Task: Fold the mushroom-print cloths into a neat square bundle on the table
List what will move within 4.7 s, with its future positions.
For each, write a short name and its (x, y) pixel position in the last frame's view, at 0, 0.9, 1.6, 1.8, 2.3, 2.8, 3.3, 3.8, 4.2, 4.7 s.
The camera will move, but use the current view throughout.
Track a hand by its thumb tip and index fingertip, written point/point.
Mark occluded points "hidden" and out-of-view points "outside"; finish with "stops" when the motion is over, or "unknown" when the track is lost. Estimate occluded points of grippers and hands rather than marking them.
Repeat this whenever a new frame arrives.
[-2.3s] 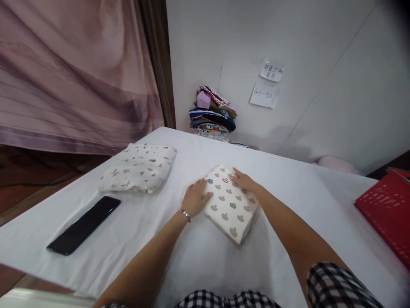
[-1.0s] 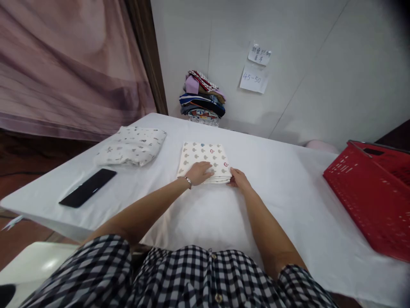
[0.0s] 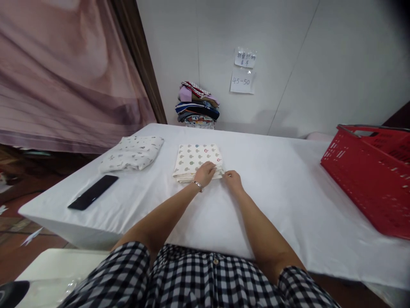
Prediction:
left hand: (215, 169)/(218, 168) (217, 171)/(219, 172) (219, 178)/(221, 170) (213, 164)/(213, 163) (214, 167)/(216, 163) (217, 171)/(221, 167) (219, 174)/(222, 172) (214, 178)/(218, 173) (176, 178)/(174, 176) (184, 185)/(182, 184)
right hand: (224, 175)/(224, 177) (221, 173)/(225, 171) (222, 171)/(226, 170) (228, 168)/(229, 168) (224, 173)/(224, 174) (222, 176)/(223, 173) (222, 174)/(225, 170) (223, 172)/(226, 169) (224, 172)/(227, 167) (216, 172)/(213, 166)

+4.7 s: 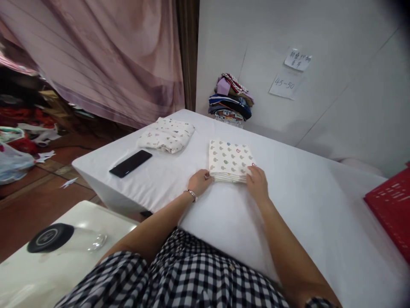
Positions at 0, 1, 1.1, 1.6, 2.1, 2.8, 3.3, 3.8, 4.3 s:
left hand: (212, 179)/(210, 177) (215, 181)/(214, 175) (213, 180)/(213, 176) (208, 178)/(210, 175) (207, 179)/(209, 169) (208, 178)/(211, 172) (207, 179)/(210, 173) (213, 177)/(214, 169) (218, 174)/(219, 176)
right hand: (248, 175)/(246, 167) (221, 169)/(216, 163) (221, 169)/(216, 163) (220, 172)/(214, 168) (218, 175)/(212, 171) (235, 181)/(235, 172) (244, 181)/(237, 175) (232, 180)/(226, 171) (228, 180)/(222, 175)

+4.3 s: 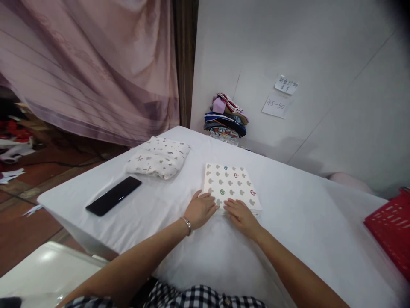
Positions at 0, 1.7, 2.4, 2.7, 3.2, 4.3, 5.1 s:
folded cream mushroom-print cloth: (230, 187) (237, 182) (237, 179) stops
left hand: (218, 206)/(219, 207) (227, 172)/(221, 164) (214, 181)/(213, 179) (217, 183)/(218, 179) (218, 185)/(221, 185) (221, 187)/(222, 189) (222, 192)/(226, 187)
right hand: (230, 212)/(222, 206) (254, 179)/(259, 172) (233, 192)/(231, 185) (237, 192)/(233, 189) (236, 193)/(232, 192) (235, 194)/(232, 193) (233, 199)/(228, 195)

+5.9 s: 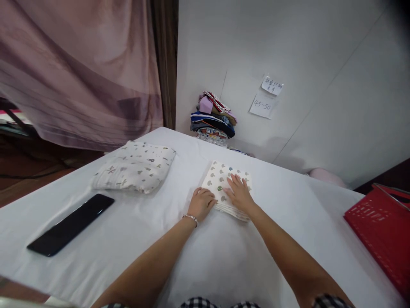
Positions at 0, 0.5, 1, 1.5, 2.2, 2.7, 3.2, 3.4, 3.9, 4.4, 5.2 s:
folded cream mushroom-print cloth: (227, 189) (227, 189) (226, 190) (230, 190) (229, 189) (253, 213) (252, 213) (251, 212) (249, 209) (251, 213) (247, 212)
left hand: (216, 200)/(216, 204) (216, 201)/(215, 205) (216, 201)/(215, 204) (209, 193)/(210, 191) (209, 186)/(206, 189) (245, 231)/(241, 238) (215, 193)/(212, 184) (216, 191)/(216, 184) (212, 187)/(215, 183) (236, 199)/(236, 187) (235, 196)/(234, 185)
right hand: (225, 189)/(226, 179) (217, 173)/(221, 166) (212, 171)/(214, 165) (248, 178)/(251, 174) (249, 207)/(251, 202) (285, 219)/(287, 212) (249, 220)/(248, 203) (235, 229)/(236, 211) (235, 230)/(236, 211) (243, 202)/(242, 190) (254, 189)/(255, 184)

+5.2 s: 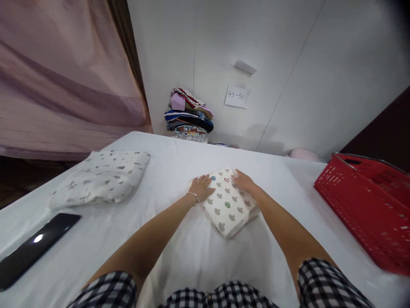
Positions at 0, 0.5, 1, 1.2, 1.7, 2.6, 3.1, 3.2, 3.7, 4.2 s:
folded cream mushroom-print cloth: (227, 200) (227, 201) (228, 189) (228, 150) (211, 188) stops
right hand: (232, 177)/(233, 173) (242, 187)/(244, 191) (246, 174)/(245, 172) (247, 153)/(248, 145) (228, 206)/(220, 201) (234, 208)/(228, 202) (239, 212)/(229, 205) (238, 213)/(229, 205) (222, 193)/(219, 191) (218, 177)/(225, 170)

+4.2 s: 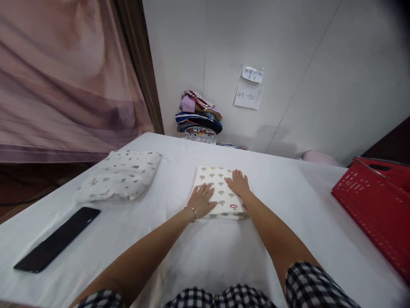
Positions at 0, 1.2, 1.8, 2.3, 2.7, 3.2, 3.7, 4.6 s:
left hand: (216, 201)/(215, 189) (215, 177)/(209, 169) (217, 211)/(217, 198) (214, 209)/(217, 201) (215, 210)/(217, 201) (215, 210)/(218, 201) (214, 210)/(217, 201) (206, 213)/(210, 201)
right hand: (227, 178)/(234, 172) (227, 194)/(231, 184) (257, 204)/(255, 200) (255, 207)/(257, 212) (254, 205)/(257, 210) (254, 207)/(257, 205) (251, 208)/(255, 213) (251, 205)/(252, 202)

